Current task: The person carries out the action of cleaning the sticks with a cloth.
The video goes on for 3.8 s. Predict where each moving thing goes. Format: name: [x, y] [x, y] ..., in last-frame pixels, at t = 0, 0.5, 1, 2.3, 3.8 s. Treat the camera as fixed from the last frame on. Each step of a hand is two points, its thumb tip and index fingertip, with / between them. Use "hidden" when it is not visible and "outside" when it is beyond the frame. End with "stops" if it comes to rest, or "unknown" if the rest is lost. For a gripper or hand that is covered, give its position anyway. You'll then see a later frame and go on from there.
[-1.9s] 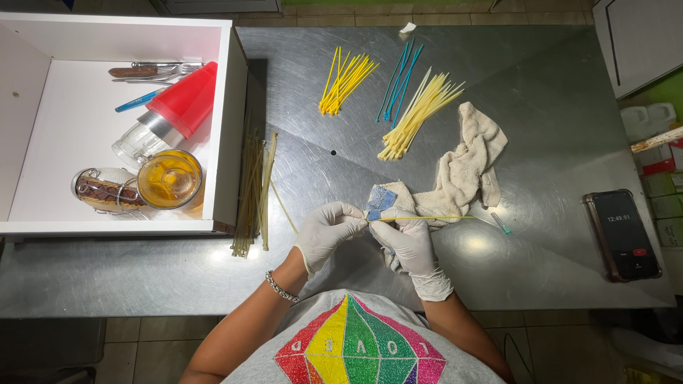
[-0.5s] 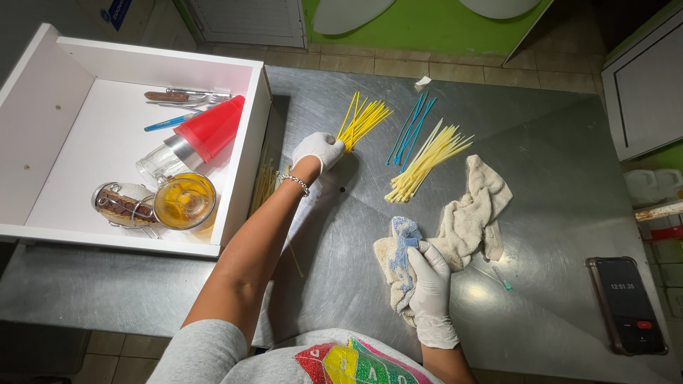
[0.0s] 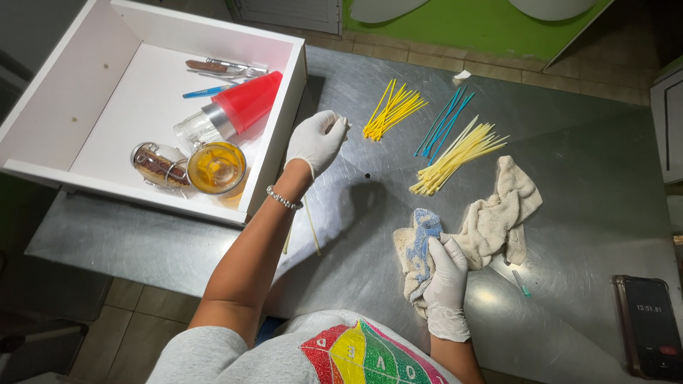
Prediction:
pale cream plastic stick: [312, 225] [312, 225] [311, 219] [428, 242] [490, 248]
left hand: [348, 125]/[346, 134] [316, 252]/[295, 254] [305, 259]/[303, 258] [366, 249]/[370, 256] [378, 260]/[371, 269]
right hand: [430, 242]/[432, 237] [424, 246]/[426, 242] [425, 249]/[426, 243] [420, 249]/[421, 248] [419, 253]/[418, 238]

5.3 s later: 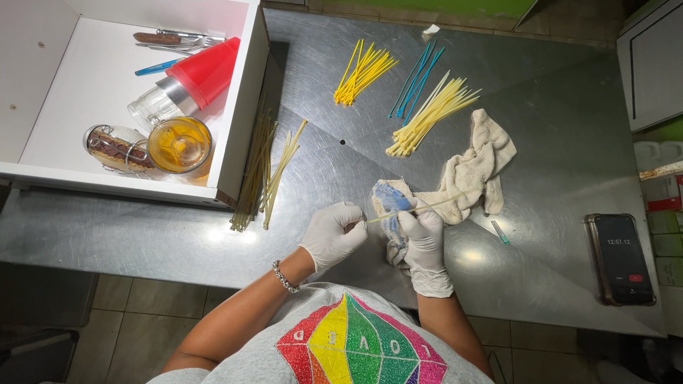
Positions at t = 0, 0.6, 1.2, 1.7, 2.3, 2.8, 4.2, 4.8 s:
pale cream plastic stick: [420, 207] [420, 211] [439, 214] [433, 206] [436, 189] [436, 192] stops
left hand: [366, 224]/[359, 232] [361, 221]/[358, 228] [367, 223]/[369, 219] [373, 221]/[374, 221] [378, 218]/[382, 221] [383, 219]/[385, 220] [378, 223]/[376, 225] [379, 223]/[375, 228]
right hand: [393, 211]/[394, 206] [398, 217]/[397, 214] [393, 211]/[392, 204] [379, 217]/[377, 212] [395, 214]/[393, 208] [396, 206]/[395, 209] [389, 203]/[387, 197] [395, 207]/[393, 201]

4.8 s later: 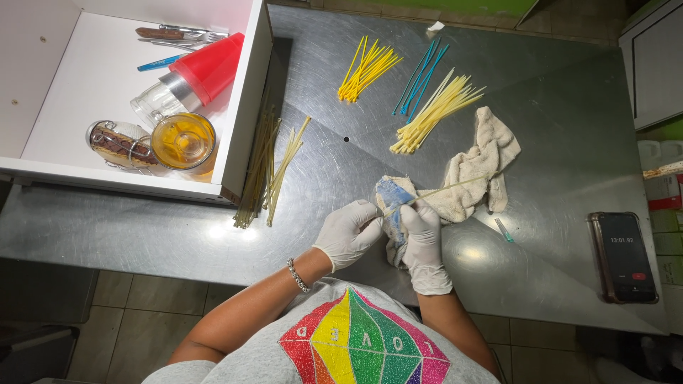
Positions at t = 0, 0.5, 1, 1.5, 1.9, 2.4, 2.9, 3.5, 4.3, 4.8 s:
blue and cream cloth: [396, 205] [392, 202] [395, 204] [391, 203] [396, 206] [398, 209] [392, 203] [409, 212] [404, 202] [404, 209]
left hand: [381, 220]/[376, 225] [380, 217]/[375, 223] [375, 217]/[377, 221] [380, 219]/[377, 225] [378, 226]/[375, 232] [380, 223]/[382, 224] [378, 222]/[380, 224] [373, 230]/[369, 234] [396, 217]/[388, 220] [383, 217]/[378, 224]
right hand: [397, 204]/[394, 198] [387, 212]/[385, 205] [392, 206]/[389, 199] [384, 219]/[380, 212] [401, 207]/[400, 212] [410, 207]/[408, 210] [385, 216]/[386, 220] [429, 202]/[425, 201] [409, 206]/[407, 205] [416, 202]/[414, 198]

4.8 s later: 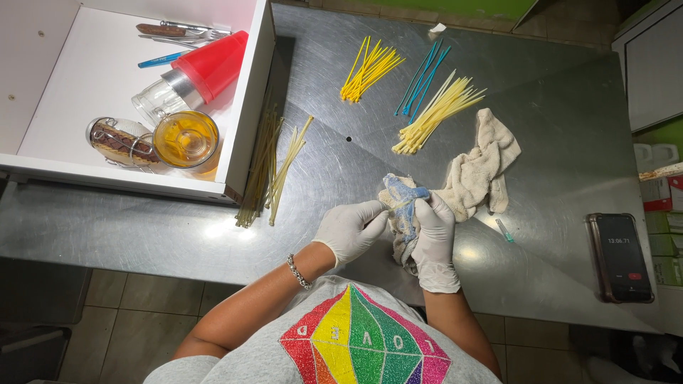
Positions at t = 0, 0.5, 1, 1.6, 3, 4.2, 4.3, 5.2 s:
blue and cream cloth: [403, 209] [408, 211] [413, 214] [416, 213] [406, 199] [389, 212] [389, 213] [395, 213]
pale cream plastic stick: [429, 197] [426, 194] [425, 200] [423, 195] [441, 91] hidden hidden hidden
left hand: [383, 217]/[378, 224] [379, 217]/[379, 221] [377, 222]/[376, 225] [368, 217]/[370, 220] [431, 110]/[430, 107] [279, 185]/[277, 179] [287, 174]/[286, 167] [289, 143]/[291, 127]
right hand: [416, 202]/[414, 198] [428, 196]/[426, 188] [435, 191]/[430, 188] [444, 196]/[443, 188] [388, 213]/[386, 210] [384, 217]/[381, 213] [385, 217]/[382, 213] [391, 217]/[390, 213]

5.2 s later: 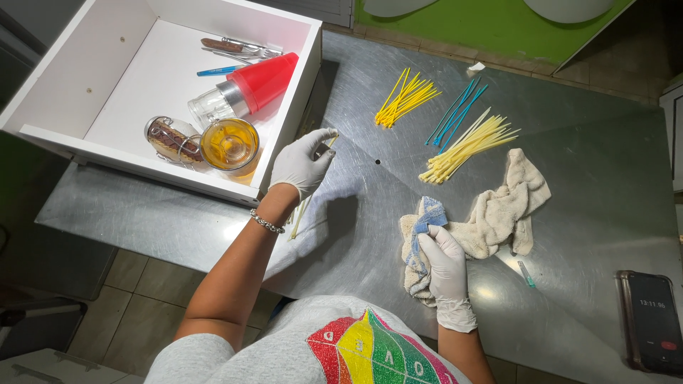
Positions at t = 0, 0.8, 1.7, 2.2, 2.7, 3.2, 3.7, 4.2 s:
blue and cream cloth: [423, 235] [425, 236] [432, 231] [436, 241] [443, 250] [455, 253] [429, 241] [430, 241]
pale cream plastic stick: [318, 160] [404, 148] [486, 239] [457, 231] [436, 243] [419, 215] [451, 244] [464, 249]
left hand: [330, 154]/[334, 140] [340, 167]/[338, 156] [420, 243]/[413, 246] [400, 246]/[394, 249] [383, 252]/[375, 257] [360, 241]/[367, 252] [394, 253]/[392, 262] [397, 254]/[393, 260]
right hand: [418, 238]/[417, 233] [430, 233]/[427, 227] [418, 237]/[421, 228] [449, 227]/[447, 229] [465, 243]/[465, 233] [475, 238]/[475, 228] [432, 248]/[434, 235] [429, 251]/[427, 245]

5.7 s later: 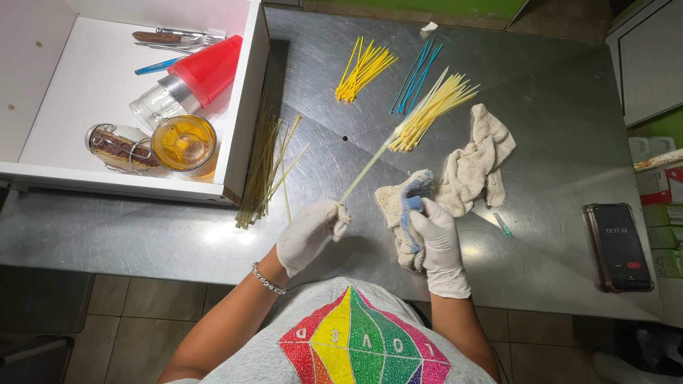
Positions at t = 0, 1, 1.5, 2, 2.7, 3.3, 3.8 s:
blue and cream cloth: [408, 210] [392, 208] stops
pale cream plastic stick: [367, 169] [314, 184] [311, 189] [316, 190] [316, 200] stops
left hand: [335, 204]/[347, 220] [361, 205]/[362, 202] [371, 216]/[371, 203] [366, 207]/[373, 207] [373, 205]/[377, 205] stops
right hand: [411, 217]/[409, 214] [391, 211]/[388, 206] [375, 220]/[376, 214] [390, 213]/[386, 211] [390, 211]/[389, 207] [390, 208]/[388, 206] [397, 209]/[394, 208]

